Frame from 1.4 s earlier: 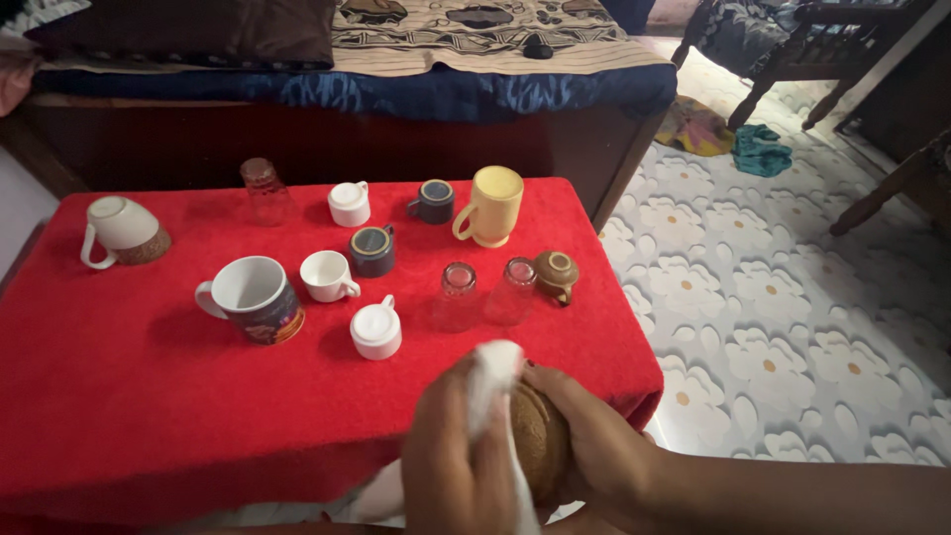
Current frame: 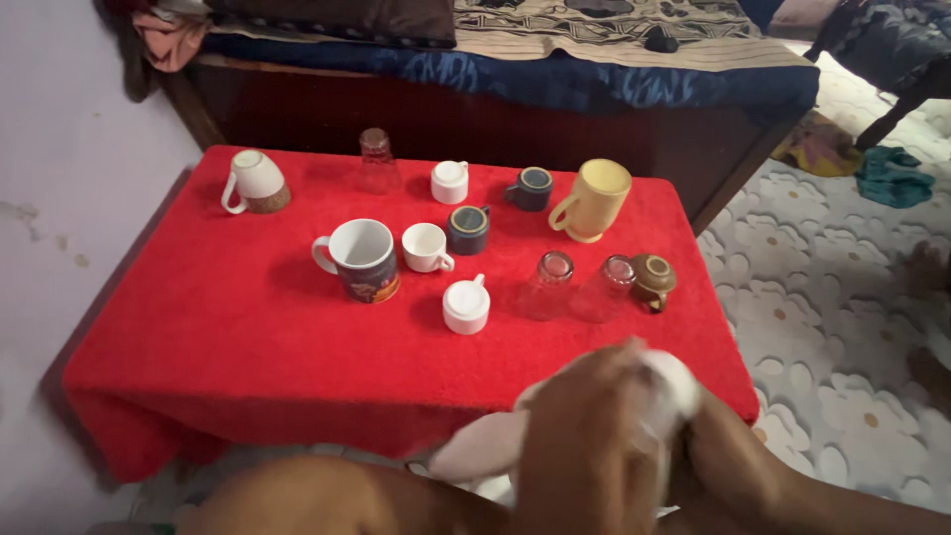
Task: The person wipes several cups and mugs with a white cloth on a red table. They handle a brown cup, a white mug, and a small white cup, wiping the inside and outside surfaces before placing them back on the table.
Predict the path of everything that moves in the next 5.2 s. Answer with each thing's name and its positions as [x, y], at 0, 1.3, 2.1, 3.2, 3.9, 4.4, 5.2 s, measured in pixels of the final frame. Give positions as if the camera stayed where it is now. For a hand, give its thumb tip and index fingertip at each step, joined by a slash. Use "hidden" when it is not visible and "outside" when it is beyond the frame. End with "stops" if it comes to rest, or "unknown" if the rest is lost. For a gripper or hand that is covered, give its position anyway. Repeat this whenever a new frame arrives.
white cloth: [654, 409] [617, 398] [626, 404] [635, 405] [569, 387] [553, 398] [526, 467]
brown ceramic cup: [679, 461] [654, 415] [658, 427] [665, 437] [616, 418] [606, 403] [582, 403]
left hand: [654, 420]/[636, 364] [623, 384]/[604, 339] [617, 389]/[602, 347] [643, 422]/[633, 362] [555, 356]/[564, 341] [542, 333]/[557, 329] [530, 338]/[535, 345]
right hand: [648, 368]/[588, 403] [659, 357]/[597, 396] [656, 362]/[594, 401] [659, 358]/[594, 401] [635, 356]/[576, 387] [617, 397]/[591, 358] [598, 400]/[592, 335]

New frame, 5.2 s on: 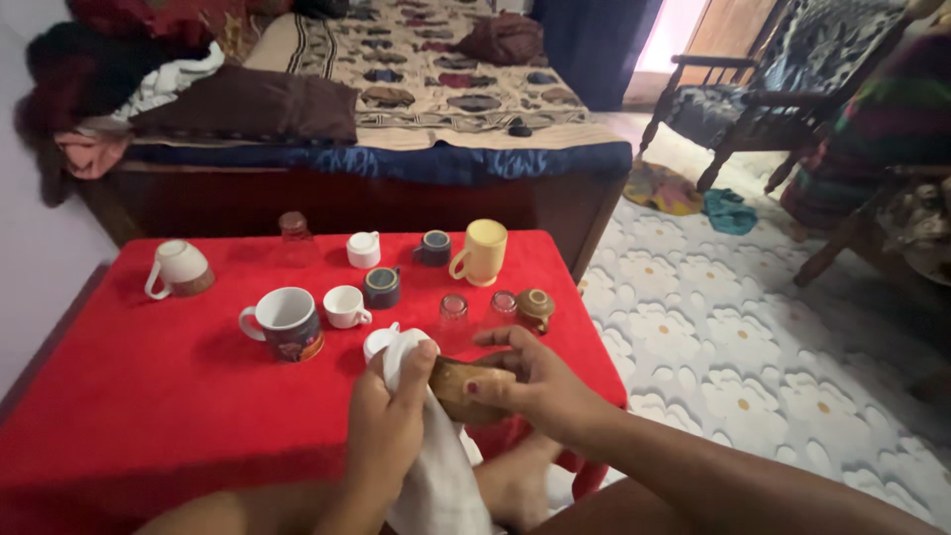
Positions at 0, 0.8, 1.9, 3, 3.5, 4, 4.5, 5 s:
white cloth: [432, 446] [406, 416] [457, 431] [455, 444] [460, 449] [455, 444] [443, 456] [436, 451]
brown ceramic cup: [470, 391] [478, 375] [486, 411] [484, 408] [489, 427] [497, 434] [488, 447] [488, 436]
left hand: [423, 346]/[434, 356] [386, 349]/[396, 347] [464, 431]/[492, 410] [475, 453]/[487, 408] [482, 477]/[497, 434] [456, 417]/[466, 403] [465, 436]/[468, 418] [458, 411]/[465, 405]
right hand: [475, 382]/[476, 344] [473, 427]/[478, 338] [478, 425]/[475, 383] [484, 424]/[477, 378] [493, 455]/[477, 386] [513, 472]/[487, 399] [509, 485]/[479, 410] [506, 479]/[475, 408]

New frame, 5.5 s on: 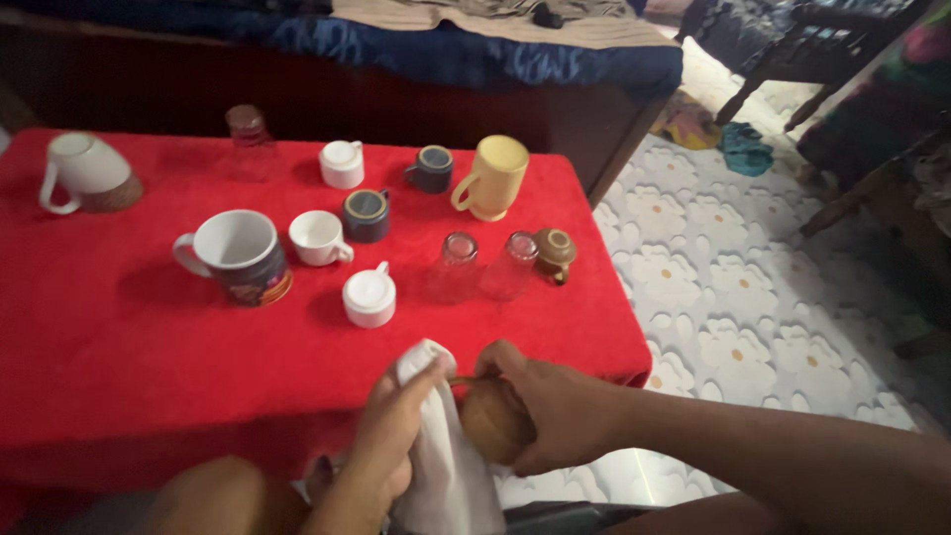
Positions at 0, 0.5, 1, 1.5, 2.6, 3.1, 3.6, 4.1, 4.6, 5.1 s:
white cloth: [446, 453] [430, 447] [308, 484] [323, 502] [333, 513] outside [338, 508] [380, 508] [358, 483] [373, 485]
brown ceramic cup: [495, 419] [496, 415] [488, 454] [480, 465] [450, 447] [456, 447] [482, 479] [493, 441] [505, 488] [513, 494]
left hand: [434, 360]/[440, 358] [419, 373]/[410, 348] [452, 522]/[468, 475] [471, 528]/[482, 475] [474, 510]/[464, 463] [441, 468]/[456, 448] outside/[493, 492] [420, 478]/[414, 461] [451, 514]/[444, 440] [459, 512]/[440, 460]
right hand: [516, 471]/[483, 373] [506, 468]/[475, 368] [476, 397]/[448, 455] [467, 444]/[445, 446] [481, 423]/[445, 422] [474, 511]/[428, 406] [469, 466]/[439, 453] [521, 476]/[450, 405] [524, 475]/[472, 465] [520, 485]/[468, 470]

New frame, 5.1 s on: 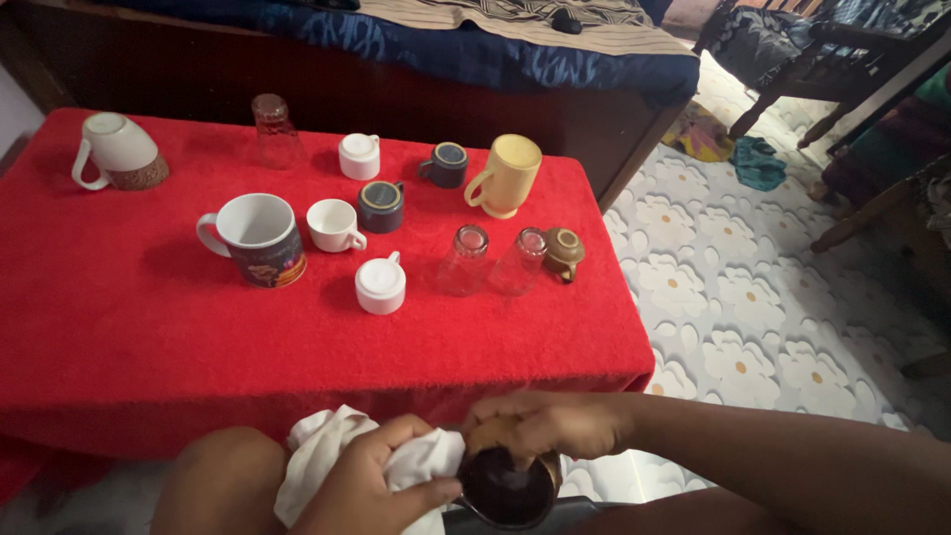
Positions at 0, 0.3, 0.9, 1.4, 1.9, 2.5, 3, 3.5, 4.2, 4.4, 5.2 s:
white cloth: [374, 464] [389, 466] [376, 459] [332, 470] [341, 474] [350, 490] [356, 495] [351, 488] [351, 483] [338, 482] [298, 451]
brown ceramic cup: [510, 476] [503, 471] [507, 451] [496, 477] [495, 476] [488, 476] [484, 461] [498, 450] [493, 412] [486, 407] [468, 376]
left hand: [456, 493]/[440, 444] [430, 459]/[409, 415] [409, 450]/[391, 414] [474, 505]/[472, 489] [493, 519]/[485, 474] [492, 528]/[484, 465] [498, 525]/[486, 472] [482, 516]/[487, 490] [496, 481]/[480, 432] [483, 486]/[469, 436] [434, 461]/[442, 436]
right hand: [517, 466]/[467, 452] [512, 461]/[459, 448] [482, 382]/[464, 439] [464, 425]/[450, 449] [459, 429]/[447, 449] [460, 422]/[435, 433] [476, 453]/[438, 417] [481, 413]/[456, 416] [483, 385]/[482, 395] [494, 357]/[469, 411] [489, 323]/[450, 366]

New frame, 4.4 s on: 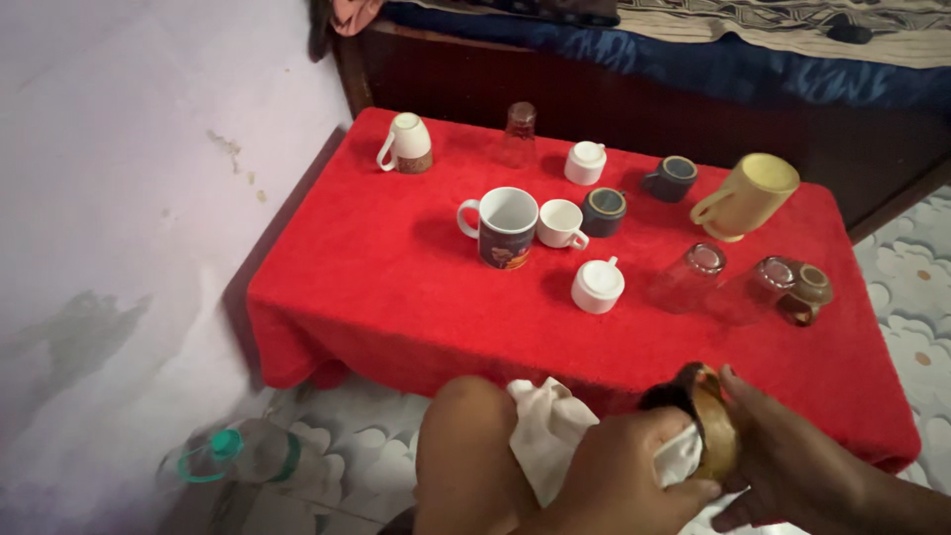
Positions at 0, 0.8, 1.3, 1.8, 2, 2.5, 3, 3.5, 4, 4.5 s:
white cloth: [557, 441] [546, 401] [599, 431] [620, 347] [635, 326] [626, 338] [549, 319] [656, 326] [657, 336] [632, 338]
brown ceramic cup: [698, 425] [705, 386] [635, 335] [646, 290] [648, 293] [648, 284] [658, 318] [676, 297] [679, 278] [677, 289]
left hand: [711, 498]/[694, 445] [672, 454]/[691, 431] [613, 361]/[612, 317] [633, 270]/[628, 259] [644, 274]/[651, 268] [625, 302]/[639, 294] [674, 339]/[668, 308] [682, 330]/[682, 304] [688, 321]/[683, 291] [658, 288]/[669, 294]
right hand: [721, 378]/[675, 424] [747, 339]/[683, 372] [660, 298]/[609, 307] [671, 260]/[629, 273] [678, 271]/[641, 278] [676, 273]/[631, 259] [699, 289]/[647, 306] [696, 274]/[647, 287] [722, 270]/[656, 255] [676, 311]/[667, 256]

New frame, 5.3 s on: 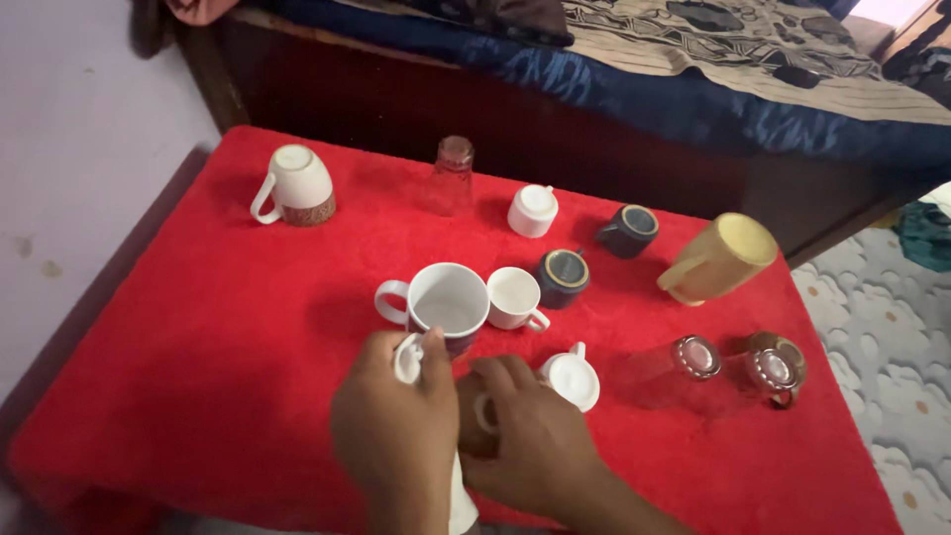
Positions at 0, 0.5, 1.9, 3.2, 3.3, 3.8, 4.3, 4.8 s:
white cloth: [449, 468] [470, 458] [627, 433] [565, 469] [556, 468] [653, 471] [596, 471] [602, 489]
small white teacup: [513, 297] [513, 297] [641, 423] [629, 385] [640, 411] [629, 399] [597, 395] [625, 433]
left hand: [433, 337]/[412, 356] [465, 335]/[438, 333] [618, 387]/[599, 359] [674, 400]/[661, 357] [646, 384]/[638, 351] [624, 393]/[605, 357] [569, 385]/[563, 355] [596, 415]/[597, 385]
right hand: [466, 467]/[476, 372] [483, 409]/[495, 366] [680, 396]/[650, 429] [680, 387]/[640, 421] [687, 389]/[644, 416] [671, 398]/[644, 419] [653, 395]/[645, 402] [651, 369]/[635, 396]

